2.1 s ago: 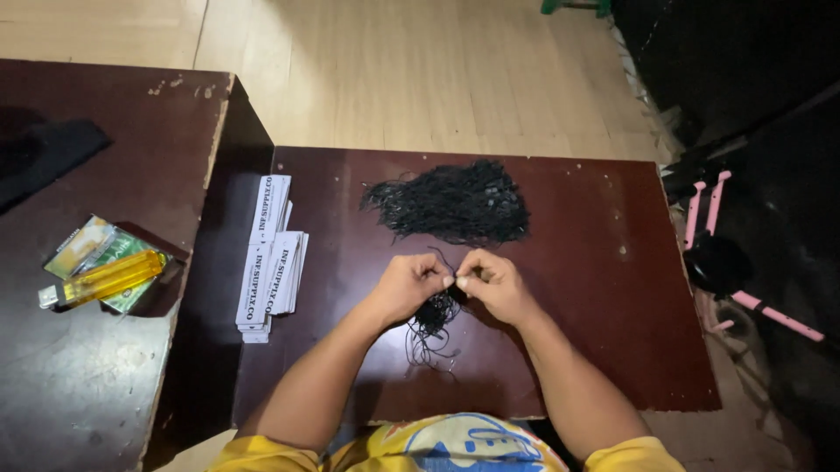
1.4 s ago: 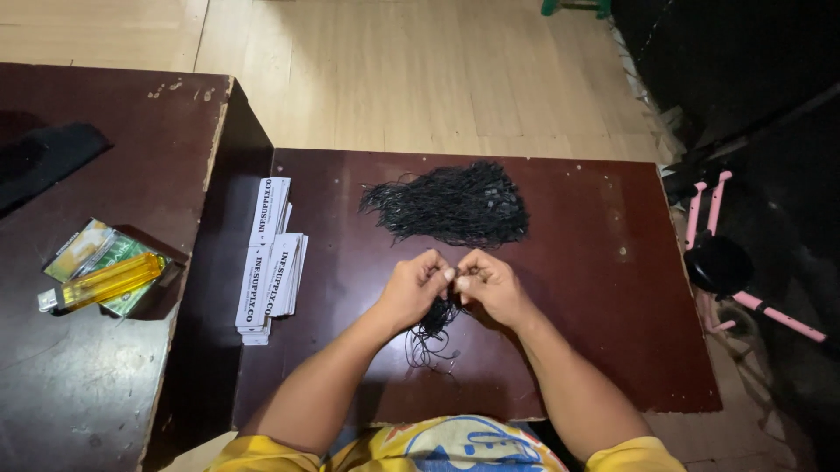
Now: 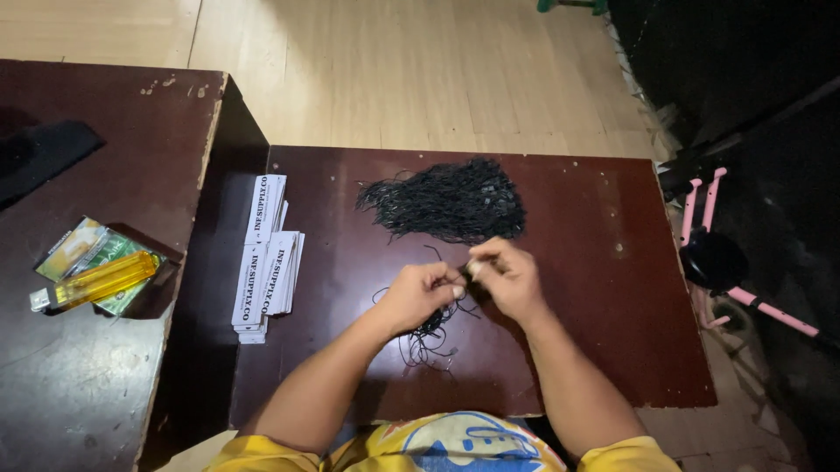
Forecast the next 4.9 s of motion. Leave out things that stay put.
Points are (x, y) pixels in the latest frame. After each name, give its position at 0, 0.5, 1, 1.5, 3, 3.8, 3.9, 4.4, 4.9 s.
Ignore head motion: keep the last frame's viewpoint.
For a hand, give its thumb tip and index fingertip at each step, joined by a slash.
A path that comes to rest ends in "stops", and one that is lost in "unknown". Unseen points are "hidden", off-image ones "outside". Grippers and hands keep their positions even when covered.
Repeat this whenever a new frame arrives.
black tag string: (466, 275) (476, 264) (464, 239) (452, 234) hidden hidden hidden hidden hidden
black tag string: hidden hidden hidden hidden (427, 310) (459, 282) (457, 278) (477, 271) (472, 255)
left hand: (459, 293)/(463, 286) (456, 295)/(458, 301) (409, 243)/(414, 245) (395, 226)/(391, 225) (404, 235)/(410, 229) (433, 305)/(436, 302) (436, 279)/(425, 280) (454, 293)/(457, 292) (418, 252)/(421, 263)
right hand: (473, 265)/(471, 255) (505, 239)/(502, 234) (526, 228)/(527, 219) (512, 226)/(514, 226) (429, 308)/(435, 308) (486, 257)/(480, 251) (482, 264)/(477, 253) (505, 241)/(502, 237) (532, 225)/(532, 221)

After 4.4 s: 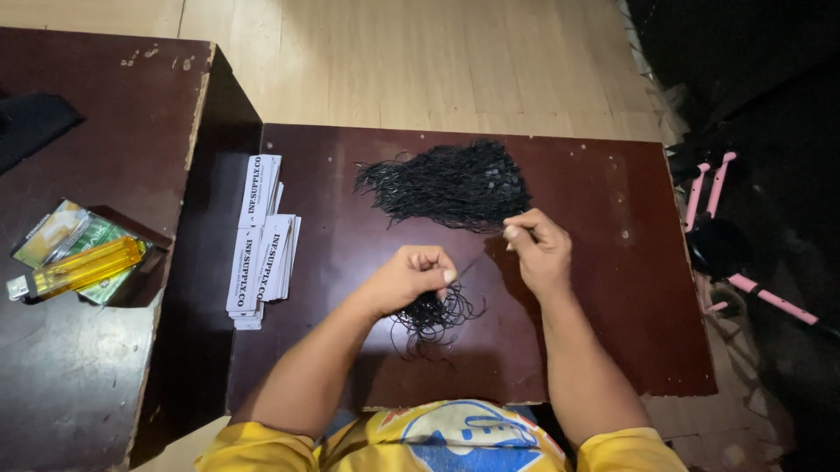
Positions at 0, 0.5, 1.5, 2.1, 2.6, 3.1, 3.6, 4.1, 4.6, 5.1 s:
black tag string: (479, 257) (474, 241) (465, 265) (459, 219) (474, 230) (454, 215) (483, 242) (487, 246) (480, 263) (452, 212)
left hand: (455, 279)/(458, 278) (419, 237)/(422, 248) (467, 283)/(471, 249) (397, 212)/(398, 208) (429, 234)/(436, 235) (397, 206)/(392, 204) (415, 276)/(420, 276) (408, 270)/(412, 270) (471, 280)/(477, 280) (388, 207)/(387, 205)
right hand: (508, 226)/(506, 222) (537, 210)/(537, 205) (469, 250)/(465, 248) (522, 209)/(523, 210) (524, 209)/(525, 210) (517, 204)/(521, 204) (568, 202)/(570, 201) (601, 202)/(602, 201) (483, 242)/(483, 244) (519, 206)/(517, 206)

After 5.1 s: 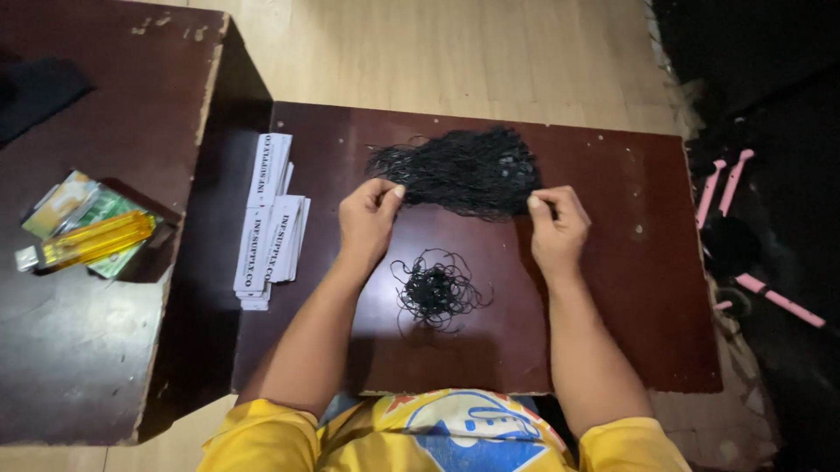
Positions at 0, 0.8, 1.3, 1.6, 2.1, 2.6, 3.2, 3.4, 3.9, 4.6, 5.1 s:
black tag string: hidden hidden hidden (457, 308) (457, 275) (471, 268) (477, 247) (475, 244) (469, 241) (484, 222) (473, 213)
left hand: (401, 191)/(400, 190) (406, 191)/(400, 187) (399, 190)/(392, 166) (420, 213)/(427, 206) (443, 242)/(449, 235) (463, 258)/(468, 246) (469, 264)/(465, 251) (450, 302)/(459, 262) (455, 249)/(439, 247) (441, 223)/(444, 226) (411, 204)/(411, 202)
right hand: (535, 196)/(534, 196) (527, 192)/(527, 189) (473, 257)/(473, 260) (464, 317)/(469, 311) (462, 296)/(469, 296) (479, 277)/(482, 277) (495, 229)/(491, 225) (497, 230)/(491, 224) (493, 234)/(486, 228) (543, 209)/(547, 204) (538, 209)/(544, 202)

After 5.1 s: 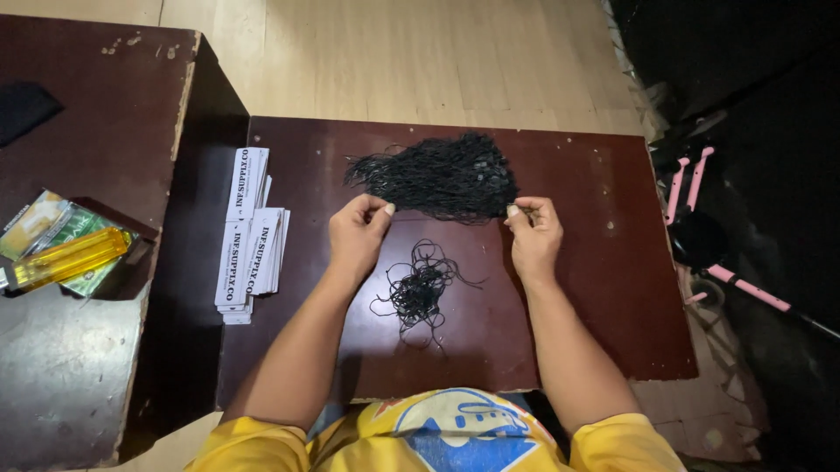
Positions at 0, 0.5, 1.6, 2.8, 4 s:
black tag string: hidden hidden (405, 304) (430, 275) (440, 258)
left hand: (389, 211)/(389, 209) (388, 206)/(380, 197) (424, 262)/(420, 256) stops
right hand: (513, 209)/(518, 203) (496, 210)/(501, 202) (406, 307)/(408, 306) (436, 275)/(432, 276) (453, 256)/(452, 253)

